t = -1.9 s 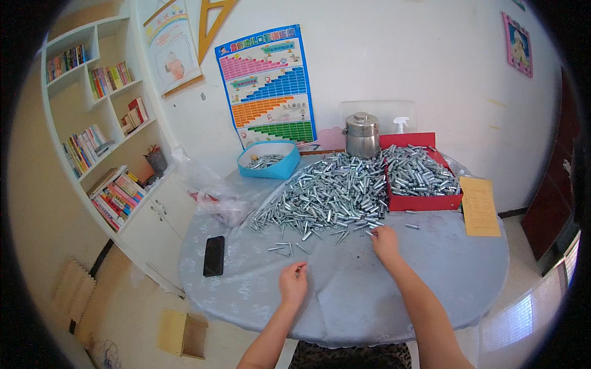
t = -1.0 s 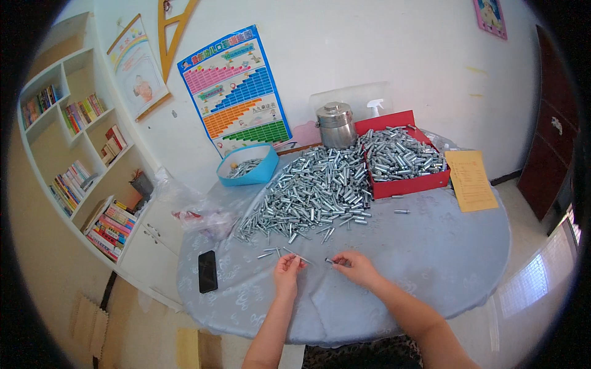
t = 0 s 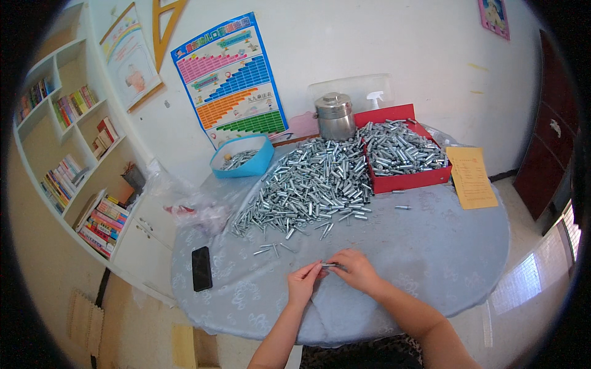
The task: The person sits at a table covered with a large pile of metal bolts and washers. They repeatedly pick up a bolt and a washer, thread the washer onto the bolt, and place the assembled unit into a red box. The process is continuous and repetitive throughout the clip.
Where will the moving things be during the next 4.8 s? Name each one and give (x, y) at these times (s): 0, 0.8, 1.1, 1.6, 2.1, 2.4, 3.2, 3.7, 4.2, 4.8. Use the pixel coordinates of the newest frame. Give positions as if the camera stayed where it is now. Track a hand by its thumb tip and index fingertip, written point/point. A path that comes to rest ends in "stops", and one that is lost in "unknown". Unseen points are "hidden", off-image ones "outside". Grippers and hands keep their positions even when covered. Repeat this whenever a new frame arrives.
silver threaded bolt: (323, 265) (298, 252) (296, 251) (297, 250) (305, 252) (313, 257) (309, 255) (308, 257) (311, 257) (304, 253)
silver metal sleeve: (330, 265) (296, 253) (294, 252) (295, 251) (303, 253) (312, 257) (307, 256) (306, 258) (310, 257) (302, 254)
small metal washer: hidden hidden hidden (303, 230) (320, 247) (322, 253) (313, 252) (312, 254) (316, 254) (307, 250)
left hand: (319, 267)/(321, 262) (289, 257)/(290, 255) (288, 257)/(288, 254) (288, 256)/(288, 254) (296, 257)/(297, 254) (302, 260)/(306, 258) (299, 259)/(302, 258) (299, 259)/(303, 258) (301, 261)/(305, 260) (294, 258)/(297, 258)
right hand: (335, 269)/(332, 262) (327, 243)/(325, 239) (313, 235)/(310, 233) (305, 232)/(307, 229) (321, 243)/(321, 245) (324, 249)/(323, 250) (336, 245)/(335, 239) (326, 249)/(327, 247) (322, 253)/(321, 248) (322, 239)/(321, 232)

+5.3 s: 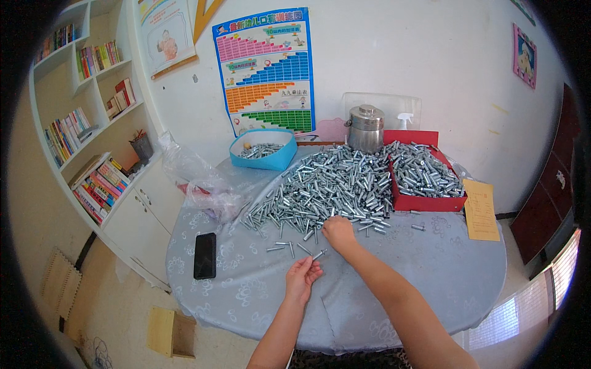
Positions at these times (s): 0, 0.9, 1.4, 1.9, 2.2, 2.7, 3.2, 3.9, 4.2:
silver threaded bolt: (319, 256) (329, 261) (335, 265) (328, 260) (327, 260) (330, 262) hidden hidden hidden
silver metal sleeve: (317, 256) (327, 261) (334, 266) (326, 261) (325, 260) (330, 262) hidden hidden hidden
small metal washer: (322, 253) (334, 258) (333, 258) (332, 258) (331, 257) hidden hidden hidden hidden
left hand: (308, 259)/(311, 259) (317, 263)/(319, 263) (323, 266)/(326, 265) (315, 262)/(317, 263) (315, 262)/(317, 263) (320, 264)/(321, 260) (318, 261)/(316, 252) (315, 259)/(315, 253) (314, 257)/(314, 252)
right hand: (324, 230)/(327, 228) (341, 260)/(339, 254) (344, 257)/(345, 267) (347, 253)/(339, 256) (346, 253)/(338, 258) (340, 258)/(335, 258) (405, 198)/(410, 195) (435, 179)/(437, 178) (403, 205)/(403, 198)

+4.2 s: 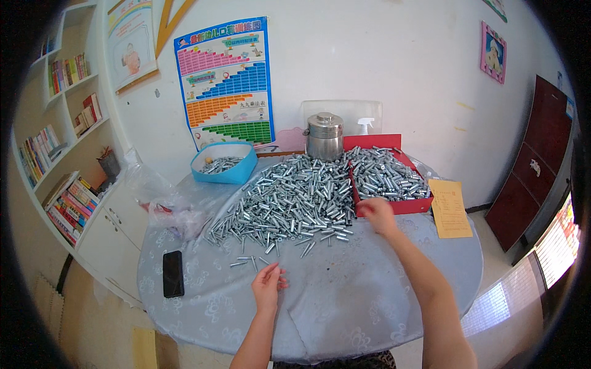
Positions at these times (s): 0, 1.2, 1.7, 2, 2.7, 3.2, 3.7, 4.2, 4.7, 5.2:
silver threaded bolt: hidden hidden (299, 275) (291, 275) (301, 280) (287, 273) (282, 274) (284, 273) stops
silver metal sleeve: hidden (326, 233) (295, 275) (290, 276) (299, 280) (286, 273) stops
left hand: (277, 269)/(277, 264) (282, 270)/(284, 266) (296, 279)/(296, 270) (290, 278)/(289, 271) (300, 285)/(298, 278) (290, 278)/(285, 268) (283, 273)/(277, 266) (285, 273)/(279, 266) stops
right hand: (366, 211)/(365, 204) (330, 237)/(329, 232) (306, 277)/(306, 273) (316, 267)/(315, 263) (306, 281)/(302, 264) (311, 273)/(309, 259) (310, 241)/(310, 227) (301, 239)/(302, 227) (323, 245)/(324, 235) (301, 238)/(301, 226)

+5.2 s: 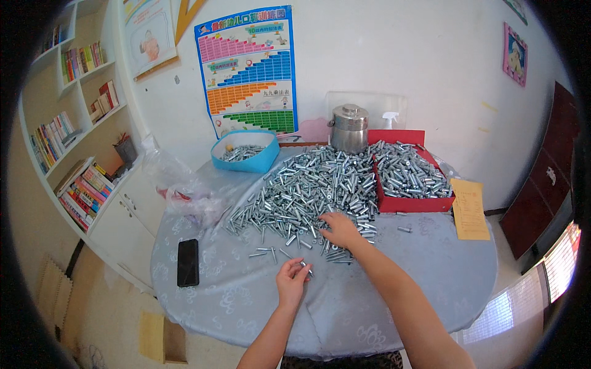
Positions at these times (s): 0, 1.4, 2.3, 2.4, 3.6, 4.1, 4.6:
right hand: (322, 231)/(322, 218) (340, 287)/(334, 266) (378, 266)/(375, 254) (377, 270)/(373, 257) (339, 257)/(335, 241) (361, 282)/(355, 267) (355, 265)/(355, 260)

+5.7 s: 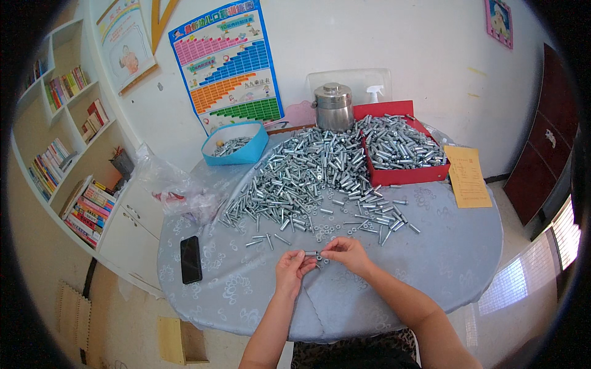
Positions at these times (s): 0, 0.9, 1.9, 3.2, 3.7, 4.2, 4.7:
right hand: (325, 255)/(325, 252) (349, 236)/(347, 231) (342, 240)/(343, 238) (329, 256)/(330, 250) (330, 251)/(329, 245) (332, 246)/(328, 250) (332, 244)/(325, 247)

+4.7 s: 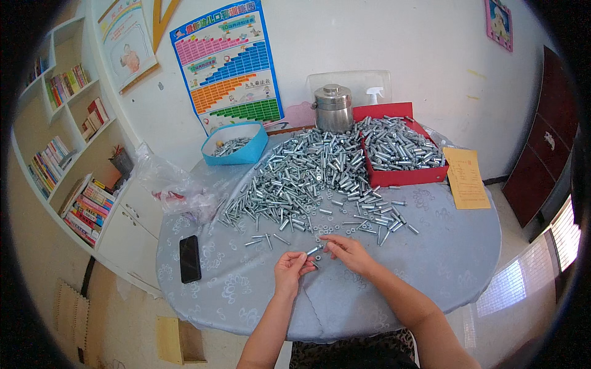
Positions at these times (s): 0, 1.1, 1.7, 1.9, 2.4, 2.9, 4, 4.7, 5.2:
silver threaded bolt: (314, 250) (397, 161) hidden hidden hidden hidden hidden hidden hidden
silver metal sleeve: (312, 251) (397, 161) hidden hidden hidden hidden hidden hidden hidden
silver threaded bolt: hidden (314, 264) (315, 264) (315, 269) (311, 259) (305, 253) (315, 256) (305, 245) (305, 245)
silver metal sleeve: hidden hidden hidden hidden (380, 221) (359, 217) (320, 255) (302, 246) (302, 246)
left hand: (303, 255)/(304, 254) (299, 249)/(301, 245) (310, 264)/(316, 256) (312, 271)/(320, 263) (311, 262)/(312, 257) (299, 253)/(295, 247) (310, 257)/(311, 254) (296, 250)/(296, 247) (296, 251)/(296, 247)
right hand: (331, 244)/(325, 247) (394, 163)/(398, 158) (399, 166)/(398, 159) (385, 206)/(383, 202) (377, 224)/(381, 217) (358, 225)/(360, 218) (327, 256)/(324, 245) (323, 233)/(325, 228) (324, 234)/(327, 228)

